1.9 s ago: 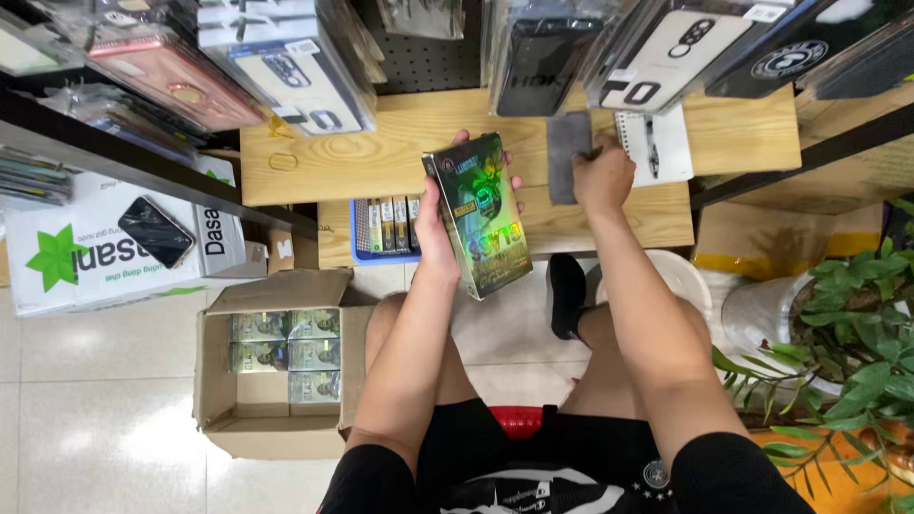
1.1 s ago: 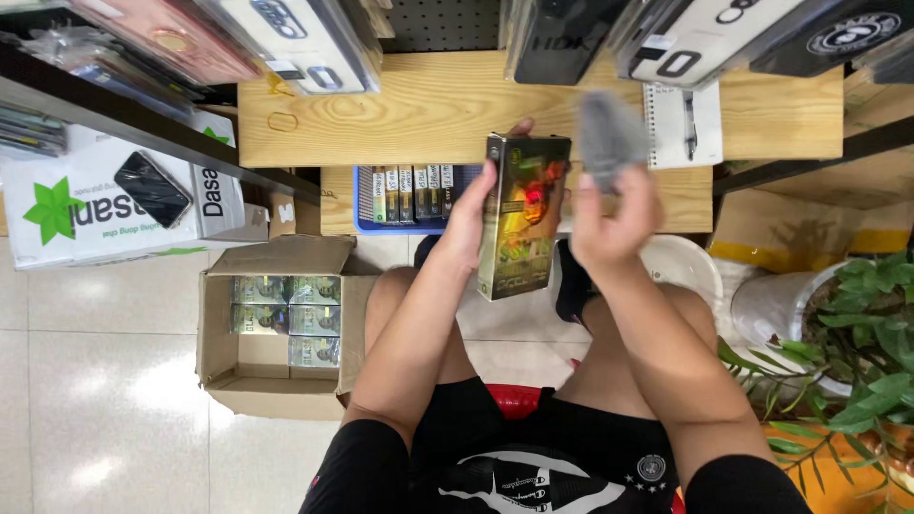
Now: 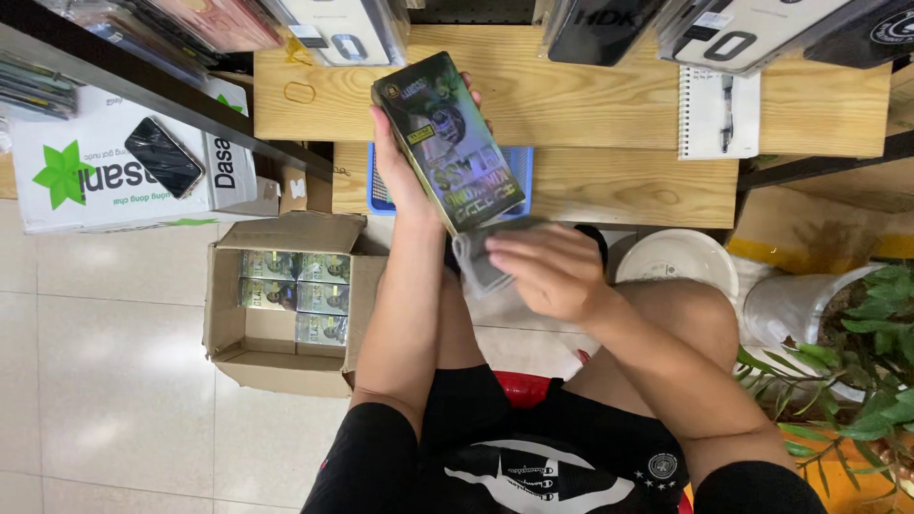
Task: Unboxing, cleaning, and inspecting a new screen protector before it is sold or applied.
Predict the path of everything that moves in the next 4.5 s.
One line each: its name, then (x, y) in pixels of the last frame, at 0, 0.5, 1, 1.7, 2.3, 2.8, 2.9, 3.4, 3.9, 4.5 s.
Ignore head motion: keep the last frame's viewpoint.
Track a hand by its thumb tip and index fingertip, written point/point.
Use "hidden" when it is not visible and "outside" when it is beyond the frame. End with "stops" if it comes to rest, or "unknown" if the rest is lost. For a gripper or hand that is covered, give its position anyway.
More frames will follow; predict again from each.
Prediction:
holographic green screen protector box: (448, 146) (532, 208) (466, 154) (542, 211) (482, 169) (531, 212) (531, 208) (474, 163) (477, 143) (547, 205)
folded gray cloth: (497, 257) (551, 143) (501, 223) (626, 138) (507, 274) (598, 145) (584, 143) (502, 262) (557, 205) (568, 148)
left hand: (378, 106)/(456, 72) (512, 137)/(543, 117) (401, 108)/(444, 70) (519, 143)/(533, 105) (446, 113)/(466, 94) (502, 130)/(518, 116) (506, 130)/(520, 114) (433, 107)/(450, 90) (404, 117)/(478, 75) (542, 159)/(544, 113)
right hand: (505, 250)/(494, 256) (547, 158)/(552, 121) (493, 266)/(467, 243) (624, 151)/(618, 132) (526, 299)/(500, 273) (609, 159)/(605, 143) (590, 167)/(590, 127) (519, 285)/(498, 257) (570, 198)/(575, 195) (583, 170)/(585, 135)

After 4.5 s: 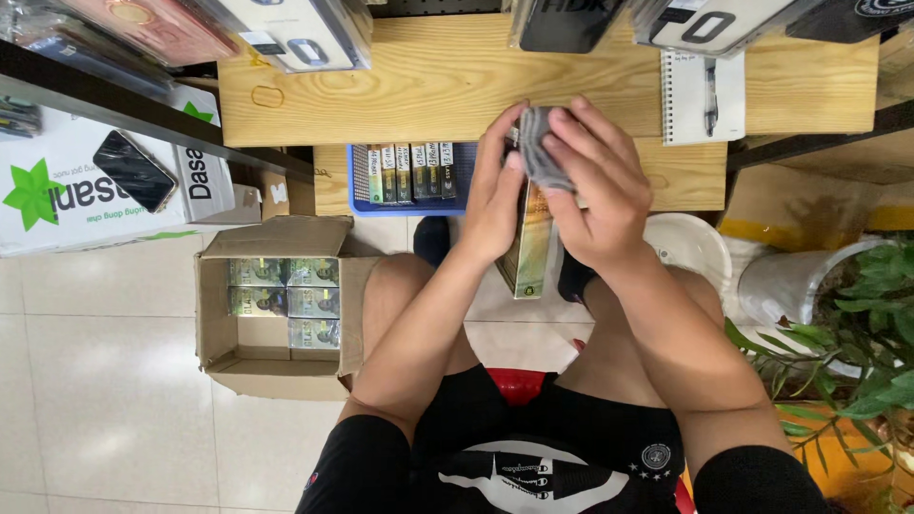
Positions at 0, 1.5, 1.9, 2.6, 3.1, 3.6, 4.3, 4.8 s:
holographic green screen protector box: (528, 207) (499, 198) (460, 158) (474, 138) (534, 194) (507, 172) (506, 182) (507, 194)
folded gray cloth: (544, 148) (508, 163) (465, 246) (556, 178) (576, 129) (511, 202) (610, 142) (511, 168)
left hand: (519, 160)/(520, 110) (486, 132)/(484, 109) (426, 104)/(440, 99) (452, 124)/(437, 100) (525, 149)/(533, 133) (449, 108)/(524, 111) (465, 130)/(491, 102) (474, 133)/(517, 104)
right hand: (561, 171)/(561, 134) (511, 186)/(509, 154) (477, 265)/(463, 238) (567, 159)/(573, 185) (585, 143)/(581, 120) (482, 251)/(464, 216) (623, 148)/(606, 158) (488, 247)/(481, 170)

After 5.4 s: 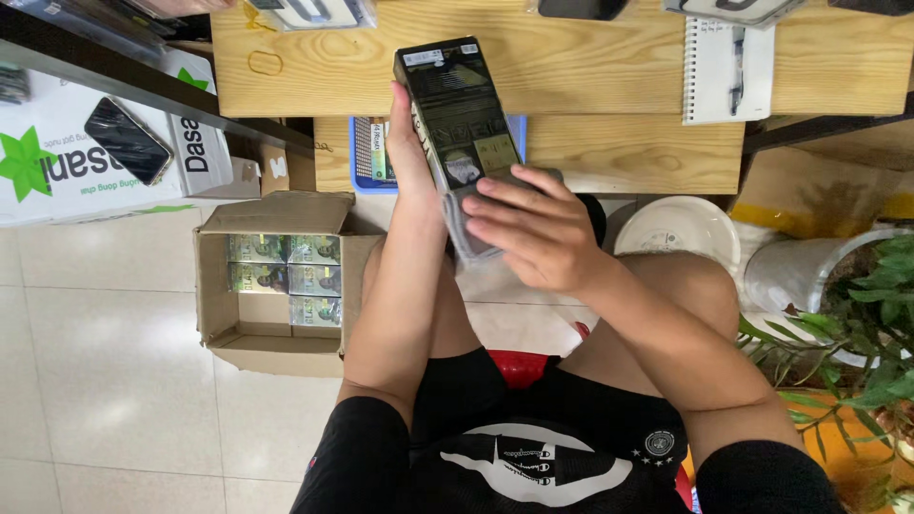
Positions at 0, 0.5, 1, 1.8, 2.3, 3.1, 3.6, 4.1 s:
holographic green screen protector box: (461, 126) (466, 121) (452, 128) (464, 125) (460, 127) (526, 125) (514, 120) (508, 118)
folded gray cloth: (488, 218) (547, 129) (516, 135) (485, 193) (563, 120) (546, 164) (546, 147) (538, 160)
left hand: (401, 83)/(458, 68) (401, 83)/(441, 70) (395, 93)/(424, 83) (402, 98)/(429, 96) (410, 112)/(431, 88) (542, 155)/(551, 104) (536, 140)/(534, 96) (531, 136)/(536, 95)
right hand: (501, 235)/(473, 223) (551, 157)/(557, 121) (525, 164)/(518, 130) (497, 207)/(484, 185) (573, 126)/(578, 92) (573, 177)/(554, 156) (560, 166)/(533, 154) (569, 172)/(537, 146)

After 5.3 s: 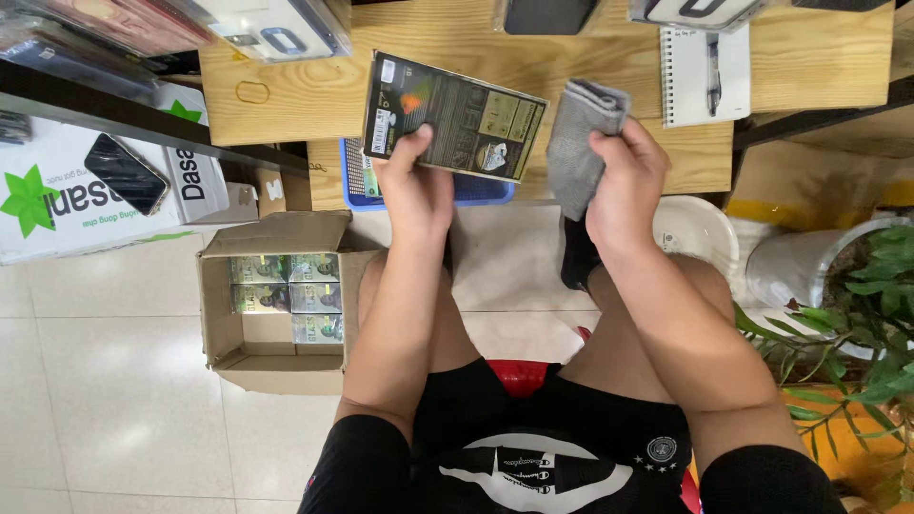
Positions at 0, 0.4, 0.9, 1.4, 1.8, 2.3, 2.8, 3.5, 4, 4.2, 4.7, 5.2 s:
holographic green screen protector box: (456, 120) (511, 111) (525, 209) (547, 167) (514, 155) (494, 136) (508, 145) (497, 124) (464, 127) (473, 128) (487, 117) (519, 149)
folded gray cloth: (583, 143) (606, 127) (586, 119) (613, 133) (534, 159) (519, 199) (584, 145) (511, 159) (588, 125) (608, 82) (599, 77) (613, 64)
left hand: (437, 127)/(403, 94) (477, 166)/(464, 148) (542, 209)/(564, 167) (545, 202)/(538, 112) (541, 187)/(515, 108) (525, 159)/(472, 91) (518, 180)/(502, 99) (516, 147)/(479, 87) (509, 142)/(421, 79) (517, 149)/(431, 82) (524, 161)/(442, 75) (522, 145)/(476, 84)
right hand: (591, 140)/(594, 118) (593, 112)/(604, 93) (585, 129)/(590, 109) (609, 139)/(619, 107) (535, 188)/(527, 152) (539, 210)/(515, 196) (597, 145)/(607, 109) (525, 181)/(513, 153) (608, 80)/(605, 99) (611, 64)/(618, 43) (589, 71)/(617, 28) (562, 107)/(559, 83)

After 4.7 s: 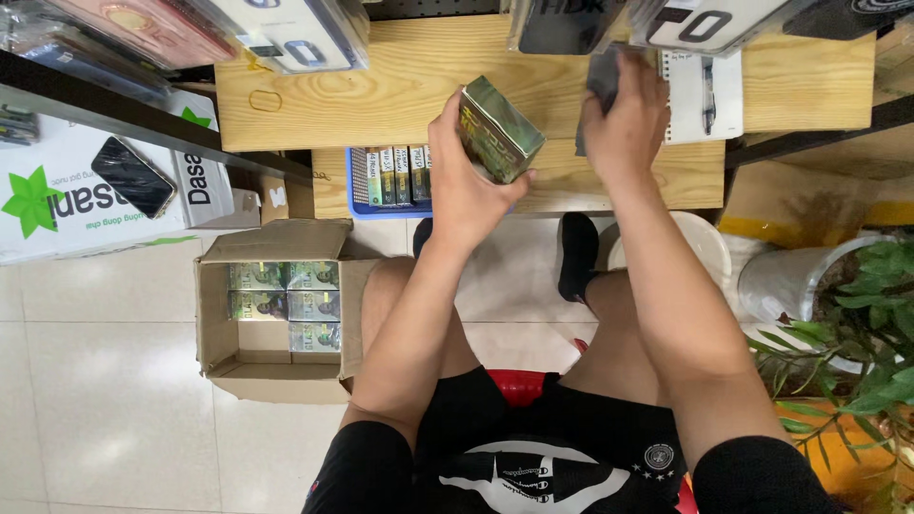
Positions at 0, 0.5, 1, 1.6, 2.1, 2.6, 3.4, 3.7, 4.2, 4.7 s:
holographic green screen protector box: (497, 131) (526, 163) (530, 166) (530, 142) (562, 155) (568, 157) (534, 139) (535, 157) (532, 154) (501, 164)
folded gray cloth: (603, 97) (619, 88) stops
left hand: (531, 174)/(456, 91) (530, 158)/(487, 100) (492, 136)/(510, 137) (539, 181)/(499, 103) (546, 200)/(537, 109) (575, 201)/(549, 135) (541, 180)/(488, 98) (553, 172)/(489, 138) (532, 190)/(538, 123) (511, 210)/(536, 115)
right hand: (592, 91)/(619, 52) (568, 124)/(565, 101) (571, 129)/(574, 94) (558, 159)/(559, 129) (598, 134)/(590, 124) (596, 116)/(593, 94) (566, 181)/(568, 173) (555, 187)/(553, 175) (561, 182)/(550, 162) (553, 179)/(552, 189)

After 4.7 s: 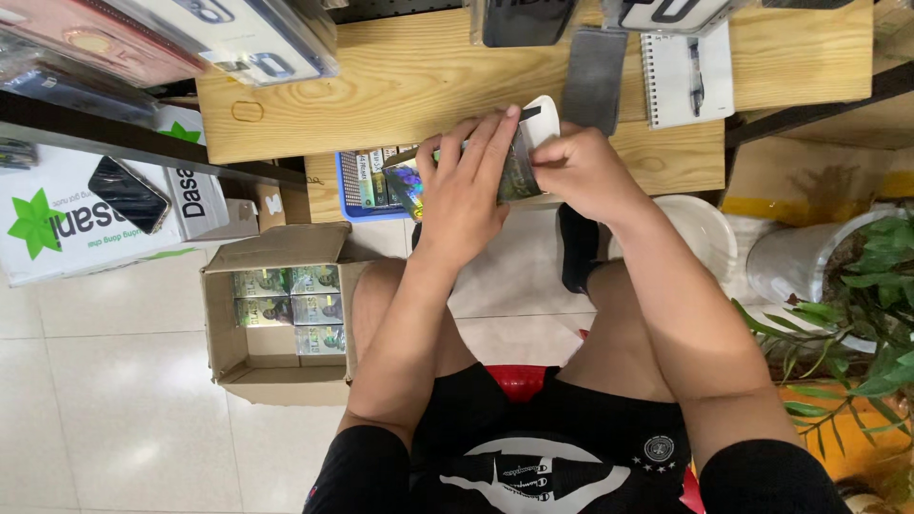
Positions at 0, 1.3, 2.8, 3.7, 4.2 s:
holographic green screen protector box: (468, 164) (358, 101) (336, 113) stops
stack of white-sleeved screen protectors: hidden (525, 143) (484, 92) (473, 133) (469, 131)
left hand: (494, 207)/(507, 110) (398, 86)/(334, 82) (484, 110)/(469, 82) (461, 135)/(468, 113) (468, 142)/(459, 107)
right hand: (534, 173)/(533, 183) (576, 93)/(594, 100) (494, 119)/(508, 74) (493, 144)/(495, 122) (496, 149)/(511, 140)

